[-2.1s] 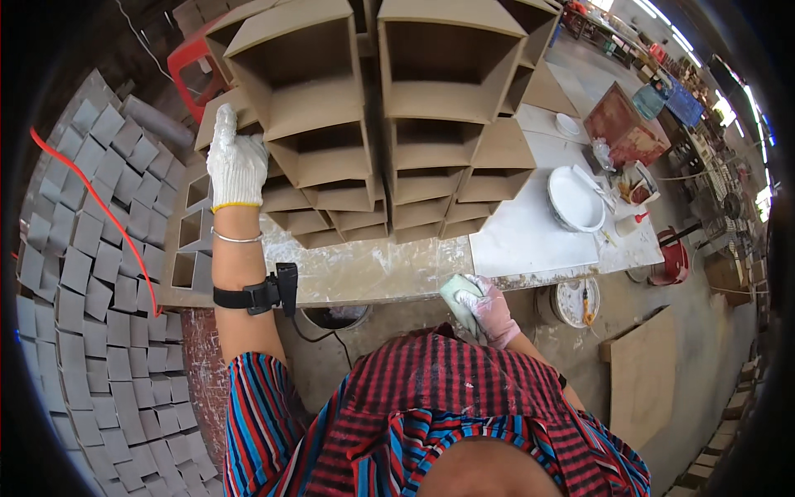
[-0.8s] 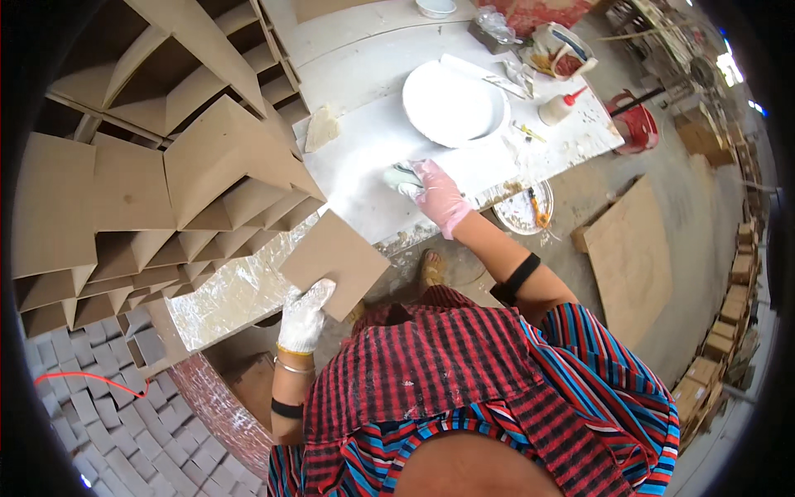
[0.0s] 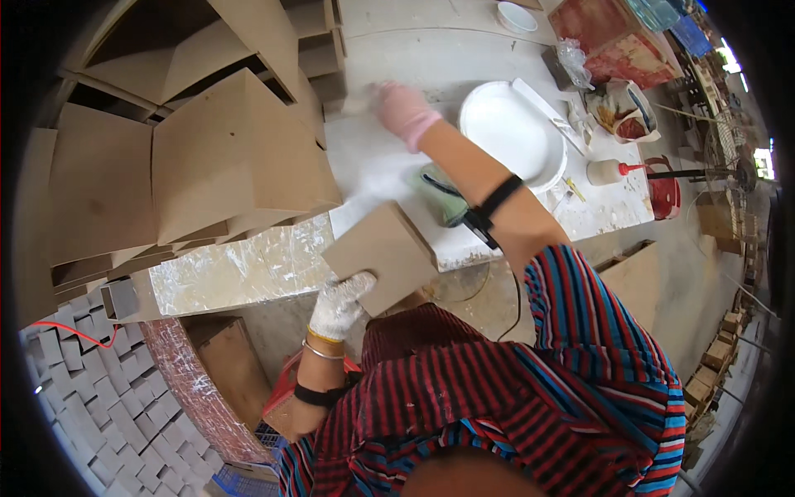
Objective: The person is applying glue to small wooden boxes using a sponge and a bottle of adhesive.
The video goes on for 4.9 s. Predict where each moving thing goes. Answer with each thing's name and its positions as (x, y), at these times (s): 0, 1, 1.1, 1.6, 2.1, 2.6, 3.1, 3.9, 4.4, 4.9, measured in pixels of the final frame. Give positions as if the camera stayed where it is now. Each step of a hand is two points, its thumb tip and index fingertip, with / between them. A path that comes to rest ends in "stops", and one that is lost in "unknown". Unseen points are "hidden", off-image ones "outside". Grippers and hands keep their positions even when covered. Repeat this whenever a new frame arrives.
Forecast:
small open wooden box: (381, 256) (364, 257) (362, 258) (372, 247) (376, 245) stops
beige sponge pad: (360, 101) (382, 237) (378, 239) (377, 236) (347, 267) (359, 293) (340, 292) (387, 236) (375, 237) (405, 276)
left hand: (356, 278)/(364, 265) (339, 257)/(336, 233) (338, 258)/(334, 234) (333, 252)/(338, 229) (334, 253)/(336, 230) (332, 254)/(337, 229) (338, 253)/(336, 232) stops
right hand: (380, 106)/(374, 92) (399, 255)/(382, 228) (393, 256)/(375, 232) (370, 254)/(370, 233) (368, 276)/(340, 251) (381, 293)/(356, 276) (356, 285)/(339, 270) (404, 237)/(381, 212) (379, 225)/(384, 217) (418, 266)/(422, 252)

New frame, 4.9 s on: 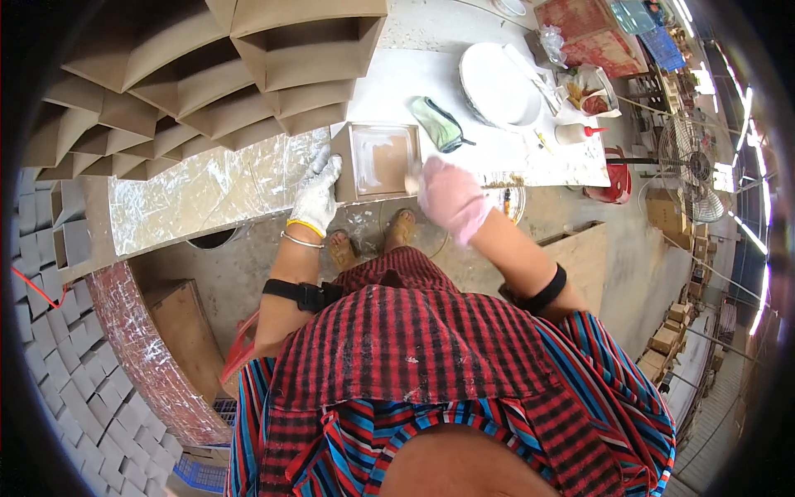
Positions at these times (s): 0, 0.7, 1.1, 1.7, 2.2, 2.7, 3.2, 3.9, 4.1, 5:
small open wooden box: (378, 160) (384, 165) (380, 162) (379, 163) (381, 158) (352, 172) (325, 217) (324, 228) (327, 213) (380, 152)
beige sponge pad: (415, 181) (422, 174) (398, 186) (380, 206) (506, 178) (561, 25) (517, 2) (505, 9) (518, 13) (516, 111)
left hand: (337, 161)/(333, 147) (343, 157)/(338, 143) (338, 159)/(336, 146) (335, 165)/(333, 153) (343, 161)/(346, 149) (321, 175)/(327, 162) (292, 213)/(304, 206) (286, 226)/(296, 217) (293, 214)/(304, 206) (345, 161)/(346, 142)
right hand: (423, 178)/(426, 167) (422, 178)/(427, 171) (397, 195)/(401, 181) (397, 213)/(378, 200) (504, 174)/(501, 158) (559, 32)/(562, 28) (531, 22)/(526, 13) (515, 21)/(512, 14) (521, 18)/(521, 14) (529, 108)/(506, 87)

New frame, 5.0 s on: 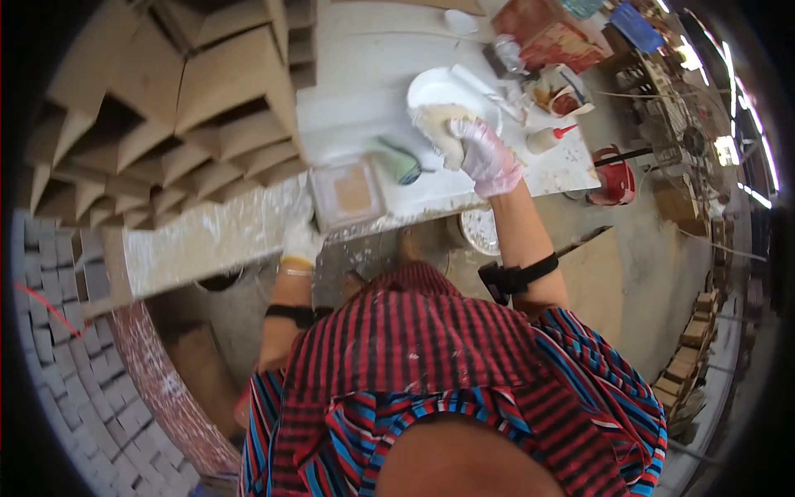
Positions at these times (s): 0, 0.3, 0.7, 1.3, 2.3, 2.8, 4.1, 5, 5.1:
beige sponge pad: (440, 129) (360, 176) (361, 168) (357, 216) (347, 169) (358, 217) (381, 179) (394, 195) (404, 214)
right hand: (449, 122)/(427, 109) (366, 180)/(363, 159) (368, 176)/(358, 164) (359, 206)/(354, 195) (343, 172)/(342, 159) (370, 216)/(342, 207) (391, 182)/(387, 175) (400, 205)/(390, 191) (399, 214)/(399, 202)

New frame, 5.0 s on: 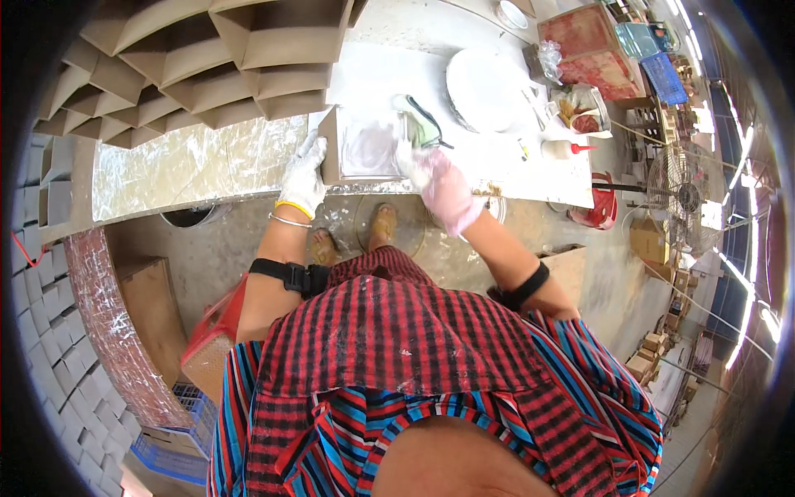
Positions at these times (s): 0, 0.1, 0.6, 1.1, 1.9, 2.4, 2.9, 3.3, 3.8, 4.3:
beige sponge pad: (410, 162) (416, 184) (422, 117) (343, 109) (353, 186) (375, 162) (369, 158) (382, 143) (409, 127) (417, 127)
left hand: (321, 143)/(323, 130) (321, 143)/(321, 131) (321, 144)/(323, 132) (323, 142)/(325, 130) (319, 143)/(322, 133) (320, 144)/(325, 132) (320, 144)/(325, 132) (321, 143)/(327, 132) (331, 142)/(330, 130) (337, 140)/(339, 128)
right hand: (414, 174)/(407, 156) (412, 184)/(414, 170) (412, 123)/(403, 105) (351, 135)/(340, 100) (377, 198)/(340, 175) (386, 173)/(365, 156) (398, 170)/(362, 151) (386, 150)/(374, 131) (414, 129)/(416, 126) (418, 125)/(426, 120)

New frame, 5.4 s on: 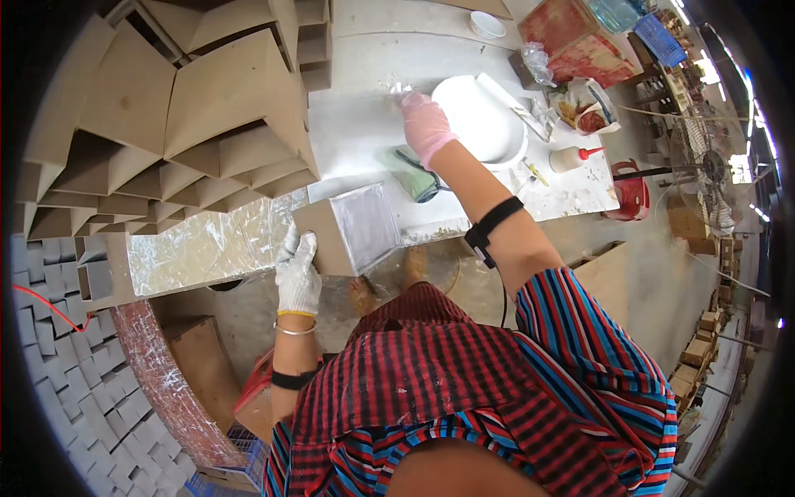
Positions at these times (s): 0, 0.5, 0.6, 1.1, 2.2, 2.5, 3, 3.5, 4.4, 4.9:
small open wooden box: (348, 231) (353, 213) (349, 209) (372, 218) (386, 194) (384, 194) (388, 182) (387, 189) (387, 189) (395, 184)
green sponge pad with dark edge: (415, 175) (400, 161) (414, 171) (402, 172) (439, 209) (413, 211) (391, 229) (420, 187) (337, 156) (350, 144)
beige sponge pad: (400, 97) (407, 132) stops
left hand: (312, 236)/(305, 218) (351, 254)/(337, 221) (367, 252)/(365, 220) (386, 259)/(395, 229) (390, 233)/(361, 182) (384, 231)/(355, 188) (390, 229)/(357, 185) (420, 236)/(414, 203) (424, 222)/(416, 193) (422, 220)/(406, 209)
right hand: (410, 120)/(400, 104) (398, 174)/(396, 146) (407, 175)/(403, 148) (397, 192)/(381, 164) (428, 208)/(426, 179) (407, 211)/(391, 194) (399, 220)/(380, 211) (433, 182)/(403, 174) (345, 164)/(321, 157) (372, 139)/(349, 133)

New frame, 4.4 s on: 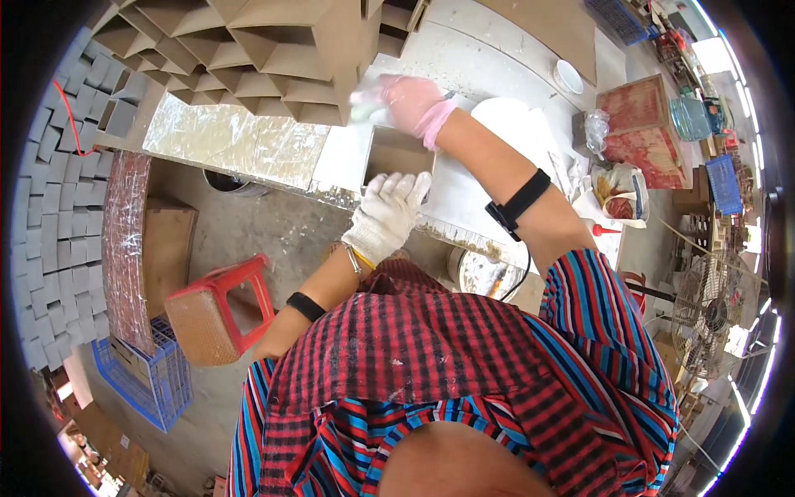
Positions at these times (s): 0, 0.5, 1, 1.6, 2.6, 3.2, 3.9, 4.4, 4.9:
small open wooden box: (399, 160) (409, 160) (408, 160) (405, 159) (420, 151) (385, 164) (387, 154) (392, 161) (426, 127)
green sponge pad with dark edge: (368, 102) (385, 102) (428, 130) (499, 146) (529, 163) (422, 188) (459, 191) (468, 192) (468, 192)
left hand: (417, 208)/(423, 178) (416, 205)/(407, 189) (405, 201)/(408, 187) (402, 204)/(408, 187) (411, 187)/(418, 169) (399, 212)/(398, 199) (394, 197)/(394, 190) (390, 200)/(398, 186) (384, 135)/(418, 123)
right hand: (374, 118)/(357, 102) (410, 110)/(394, 97) (438, 142)/(427, 120) (510, 158)/(504, 142) (542, 145)/(529, 130) (418, 199)/(419, 167) (448, 194)/(469, 167) (454, 172)/(442, 163) (474, 172)/(431, 142)

